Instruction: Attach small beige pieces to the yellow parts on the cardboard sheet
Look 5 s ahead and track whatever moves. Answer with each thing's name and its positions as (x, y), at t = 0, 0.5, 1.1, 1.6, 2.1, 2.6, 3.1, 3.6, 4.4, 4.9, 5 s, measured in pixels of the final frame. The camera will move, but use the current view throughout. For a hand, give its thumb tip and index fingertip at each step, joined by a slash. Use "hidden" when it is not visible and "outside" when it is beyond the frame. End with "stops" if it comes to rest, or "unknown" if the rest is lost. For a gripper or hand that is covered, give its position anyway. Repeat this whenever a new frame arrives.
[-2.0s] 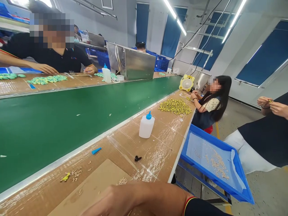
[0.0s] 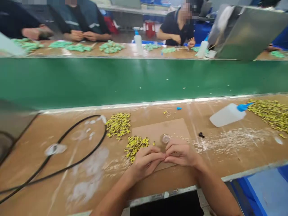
small yellow and black part: hidden hidden hidden hidden hidden (153, 142) (161, 149) (163, 150) (162, 149) (161, 150) (161, 152)
tiny beige piece: hidden hidden hidden (169, 140) (168, 139) (170, 139) (167, 147) hidden hidden hidden hidden
left hand: (162, 158)/(165, 160) (160, 153)/(162, 154) (163, 155)/(163, 157) (146, 147)/(141, 147) (146, 140)/(149, 141) (155, 143)/(155, 137) (163, 151)/(164, 147) (164, 151)/(161, 141) (162, 150)/(159, 143) (159, 153)/(155, 152) (159, 153)/(155, 153)
right hand: (164, 164)/(166, 163) (163, 153)/(161, 155) (167, 153)/(164, 157) (170, 140)/(169, 142) (169, 139)/(168, 141) (171, 139)/(171, 143) (168, 148)/(168, 150) (166, 149)/(165, 152) (164, 149)/(165, 151) (162, 152)/(164, 154) (162, 152)/(163, 154)

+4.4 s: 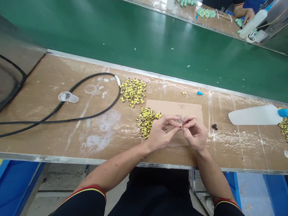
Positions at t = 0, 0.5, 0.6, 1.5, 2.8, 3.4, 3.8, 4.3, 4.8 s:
left hand: (183, 128)/(180, 120) (178, 130)/(175, 128) (177, 130)/(175, 128) (123, 86)/(124, 86) unknown
right hand: (183, 128)/(183, 130) (179, 130)/(182, 132) (179, 129)/(181, 132) (215, 116)/(215, 117) (197, 119)/(198, 119) (188, 120)/(185, 120) (168, 124)/(168, 126) (186, 130)/(187, 130) (186, 127)/(184, 129)

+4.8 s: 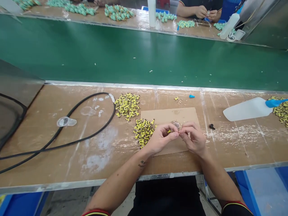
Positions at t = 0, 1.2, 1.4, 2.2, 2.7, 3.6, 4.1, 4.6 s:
small yellow and black part: hidden (156, 113) (157, 113) (177, 129) (180, 130) (179, 131) (146, 106) hidden
tiny beige piece: hidden (179, 125) (179, 124) (185, 126) hidden hidden hidden hidden
left hand: (183, 133)/(177, 135) (162, 115)/(160, 109) (162, 114)/(164, 111) (178, 127)/(179, 126) (182, 131)/(181, 130) (177, 132)/(180, 133) (144, 108)/(146, 108) (152, 122)/(153, 118)
right hand: (180, 132)/(178, 135) (181, 125)/(179, 126) (180, 125)/(179, 126) (186, 127)/(185, 128) (182, 129)/(182, 130) (179, 132)/(181, 133) (203, 120)/(201, 120) (191, 128)/(189, 128)

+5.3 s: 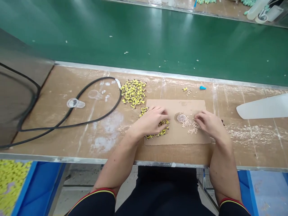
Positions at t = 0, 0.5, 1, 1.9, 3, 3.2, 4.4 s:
small yellow and black part: hidden (169, 113) (168, 110) (167, 105) (184, 122) (185, 124) hidden
tiny beige piece: hidden (202, 114) (196, 115) (186, 117) (187, 121) hidden hidden
left hand: (166, 124)/(169, 122) (167, 113)/(167, 116) (186, 126)/(187, 127) (168, 106)/(165, 105) (183, 123)/(185, 121) (184, 123)/(186, 122) (180, 124)/(187, 118)
right hand: (195, 119)/(195, 121) (205, 113)/(204, 118) (188, 125)/(185, 127) (187, 117)/(185, 119) (188, 122)/(187, 123) (187, 122)/(186, 124) (184, 123)/(183, 125)

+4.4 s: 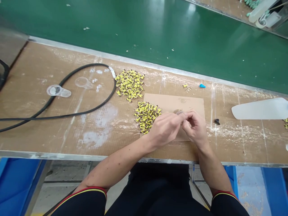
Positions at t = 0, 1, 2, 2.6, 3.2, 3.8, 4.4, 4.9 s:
left hand: (180, 121)/(190, 116) (181, 123)/(183, 111) (127, 82)/(125, 79) (160, 112)/(164, 110) (166, 119)/(165, 122) unknown
right hand: (183, 120)/(183, 123) (184, 122)/(186, 126) (209, 112)/(207, 114) (196, 120)/(193, 120) (192, 117)/(189, 119) (199, 115)/(191, 115) (170, 122)/(172, 126) (168, 125)/(170, 125)

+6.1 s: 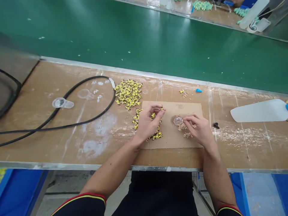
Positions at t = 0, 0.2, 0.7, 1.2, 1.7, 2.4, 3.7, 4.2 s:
small yellow and black part: (162, 109) (163, 109) (164, 111) (176, 123) (181, 126) (180, 127) hidden hidden
left hand: (164, 111)/(162, 107) (164, 111)/(163, 108) (165, 113)/(166, 110) (178, 124)/(176, 122) (180, 128)/(181, 126) (177, 128)/(183, 131) unknown
right hand: (184, 121)/(182, 122) (183, 121)/(181, 123) (183, 120)/(182, 122) (185, 124)/(184, 125) (183, 126)/(182, 128) (183, 126)/(181, 129) unknown

